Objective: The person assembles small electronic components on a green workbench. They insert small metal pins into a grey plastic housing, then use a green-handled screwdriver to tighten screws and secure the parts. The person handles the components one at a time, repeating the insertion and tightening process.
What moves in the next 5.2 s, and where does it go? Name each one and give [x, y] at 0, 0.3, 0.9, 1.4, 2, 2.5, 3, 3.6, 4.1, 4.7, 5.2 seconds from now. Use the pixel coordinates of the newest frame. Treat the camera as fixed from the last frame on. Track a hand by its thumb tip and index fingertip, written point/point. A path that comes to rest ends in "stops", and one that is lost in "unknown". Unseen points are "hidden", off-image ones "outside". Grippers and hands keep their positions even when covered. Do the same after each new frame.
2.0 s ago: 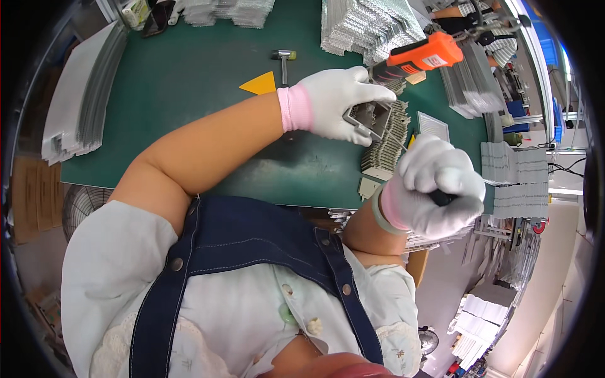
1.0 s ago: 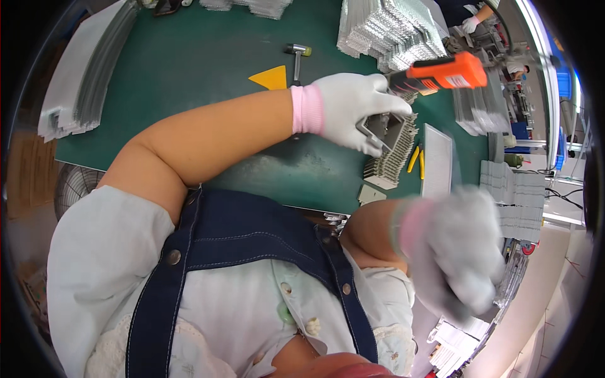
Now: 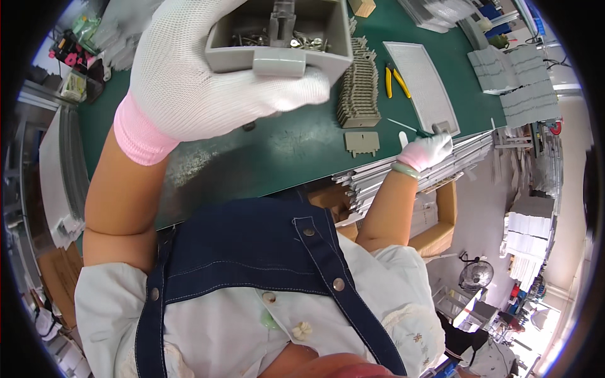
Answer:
grey plastic screw hopper: [281, 38] [282, 87] [258, 186] [268, 185] [264, 186] [266, 184] [262, 182] [286, 114] [304, 110] [295, 116] [291, 114]
orange electric screwdriver: outside [305, 13] [279, 49] [294, 49] [292, 61] [292, 61] [285, 56] [315, 9] [331, 44] [329, 37] [322, 29]
green-handled screwdriver: [422, 134] [397, 103] hidden hidden hidden hidden hidden hidden hidden hidden hidden
left hand: [295, 70]/outside [297, 128]/[325, 21] [270, 209]/[266, 136] [283, 208]/[282, 134] [280, 206]/[276, 137] [282, 204]/[280, 135] [281, 200]/[277, 131] [299, 136]/[295, 69] [303, 133]/[310, 85] [299, 133]/[308, 83] [294, 130]/[301, 79]
right hand: [449, 135]/[444, 128] [401, 102]/[405, 100] [283, 136]/[287, 132] [286, 184]/[276, 178] [275, 187]/[278, 172] [271, 178]/[261, 168] [285, 199]/[266, 190] [311, 113]/[303, 84] [317, 116]/[309, 98] [308, 119]/[308, 109] [306, 113]/[304, 104]

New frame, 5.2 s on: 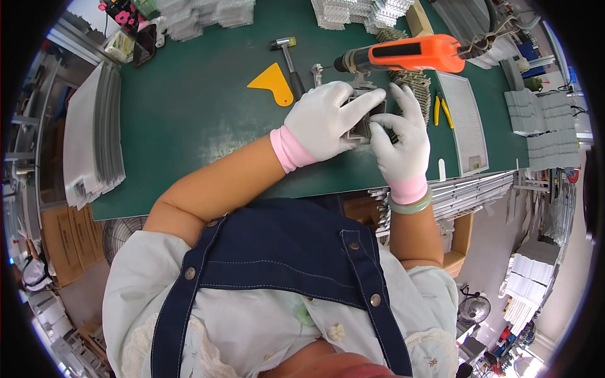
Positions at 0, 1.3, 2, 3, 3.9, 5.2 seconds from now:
grey plastic screw hopper: [362, 125] [373, 113] [371, 115] stops
left hand: [359, 139]/[380, 95] [365, 131]/[382, 91] [366, 131]/[383, 89] [371, 133]/[387, 89] [371, 131]/[390, 85] [371, 129]/[388, 83]

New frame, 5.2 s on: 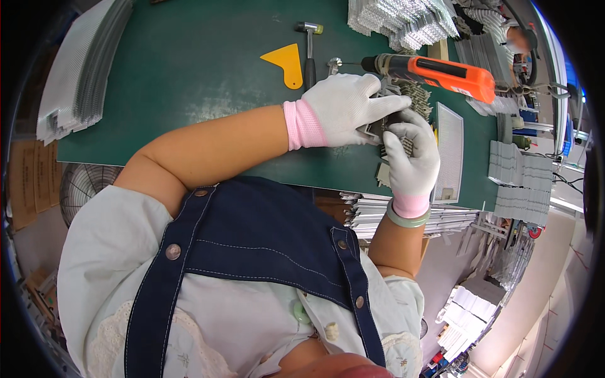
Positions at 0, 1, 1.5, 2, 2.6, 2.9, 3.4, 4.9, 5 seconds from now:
grey plastic screw hopper: [377, 127] [383, 122] [383, 117] [382, 124] [390, 113] [418, 114] [383, 210] [360, 271] [366, 249]
orange electric screwdriver: [439, 75] [439, 72] [448, 62] [448, 70] [450, 57] [481, 56] [465, 133] [440, 223] [440, 201]
left hand: [375, 137]/[407, 102] [375, 134]/[407, 98] [382, 139]/[414, 94] [379, 141]/[412, 101] [381, 126]/[417, 87] [408, 138]/[447, 91] [360, 233]/[418, 177] [343, 282]/[391, 256] [350, 262]/[394, 233]
right hand: [386, 136]/[393, 130] [410, 133]/[414, 130] [397, 120]/[398, 112] [398, 136]/[396, 126] [422, 137]/[423, 124] [417, 135]/[454, 102] [417, 135]/[409, 118] [400, 223]/[398, 204] [400, 198]/[398, 182]

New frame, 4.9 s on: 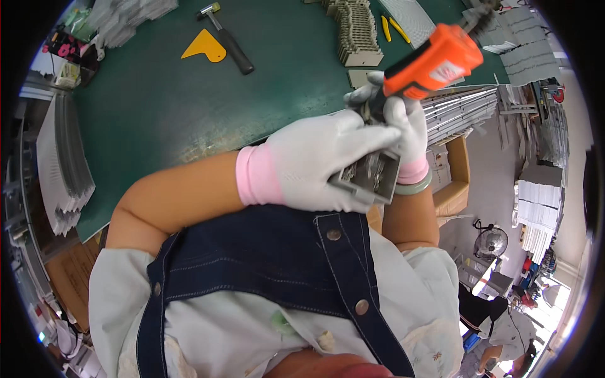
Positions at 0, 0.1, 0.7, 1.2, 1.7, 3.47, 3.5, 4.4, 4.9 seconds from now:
grey plastic screw hopper: [369, 174] [366, 146] [350, 167] [343, 158] [344, 158] [327, 149] [327, 150] stops
orange electric screwdriver: [427, 66] [413, 47] [392, 61] [365, 63] [380, 56] [351, 54] stops
green-handled screwdriver: hidden hidden hidden hidden hidden [417, 98] [407, 113] [376, 189] [417, 185]
left hand: [358, 199]/[395, 136] [358, 172]/[386, 111] [340, 193]/[369, 134] [338, 182]/[359, 123] [334, 177]/[359, 116] [319, 172]/[336, 113] [323, 171]/[338, 112] [326, 170]/[338, 111] [331, 173]/[339, 114]
right hand: [384, 96]/[370, 78] [373, 74]/[362, 62] [355, 92]/[342, 77] [343, 91]/[332, 85] [343, 82]/[333, 76] [427, 76]/[424, 48] [423, 98]/[418, 60] [375, 250]/[365, 126] [366, 170]/[364, 161]

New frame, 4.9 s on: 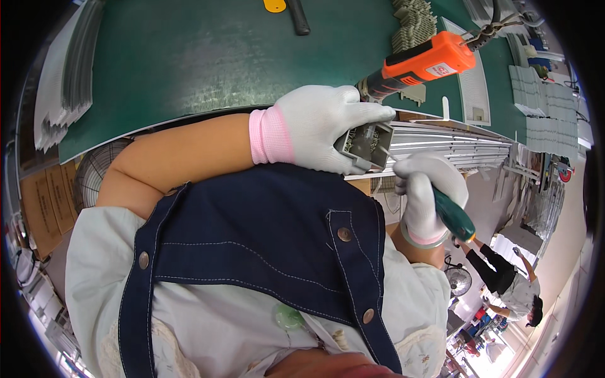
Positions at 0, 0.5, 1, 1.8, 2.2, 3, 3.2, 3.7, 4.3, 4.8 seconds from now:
grey plastic screw hopper: [367, 146] [369, 149] [374, 141] [380, 146] [376, 141] [378, 150] [381, 146] [391, 150] [384, 153] [385, 157]
orange electric screwdriver: [422, 64] [421, 68] [437, 52] [438, 61] [435, 51] [439, 64] [439, 62] [439, 65] [431, 70] [435, 74]
green-handled screwdriver: [446, 208] [444, 212] [476, 200] [433, 229] [511, 225] [458, 190] [439, 224] [419, 251] [461, 210] [469, 196]
left hand: [357, 168]/[387, 113] [360, 170]/[392, 119] [365, 168]/[399, 107] [365, 164]/[405, 112] [364, 165]/[399, 107] [365, 169]/[402, 115] [369, 168]/[404, 115] [376, 167]/[409, 117] [376, 167]/[399, 119] [372, 167]/[400, 122]
right hand: [405, 178]/[401, 168] [402, 165]/[402, 159] [436, 175]/[421, 164] [395, 185]/[398, 178] [487, 183]/[484, 164] [404, 170]/[408, 165] [395, 190]/[403, 186] [406, 198]/[405, 191] [422, 188]/[427, 177] [428, 173]/[426, 169]

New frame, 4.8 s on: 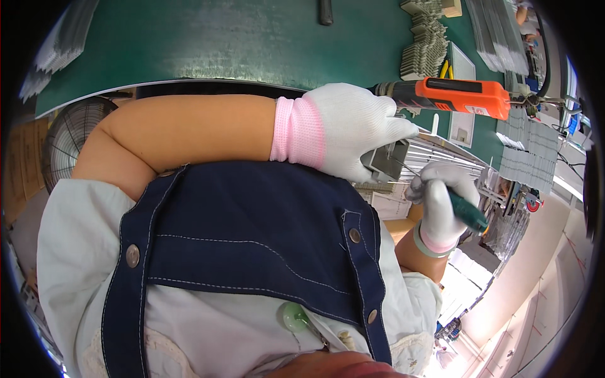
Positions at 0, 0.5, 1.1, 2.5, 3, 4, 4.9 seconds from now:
grey plastic screw hopper: [387, 160] [376, 143] [374, 138] [355, 165] [365, 160] [368, 158] [443, 62]
orange electric screwdriver: [450, 96] [451, 75] [452, 74] [426, 117] [432, 106] [447, 99] [531, 41]
green-handled screwdriver: [461, 207] [483, 192] [442, 104] hidden hidden hidden hidden
left hand: [372, 167]/[408, 130] [357, 160]/[405, 112] [356, 158]/[403, 109] [346, 175]/[387, 144] [353, 170]/[393, 138] [369, 176]/[413, 135] [418, 96]/[469, 27]
right hand: [428, 181]/[425, 177] [475, 151]/[474, 148] [454, 101]/[457, 88] [367, 165]/[371, 162] [375, 175]/[379, 162] [383, 163]/[380, 157] [414, 91]/[440, 76]

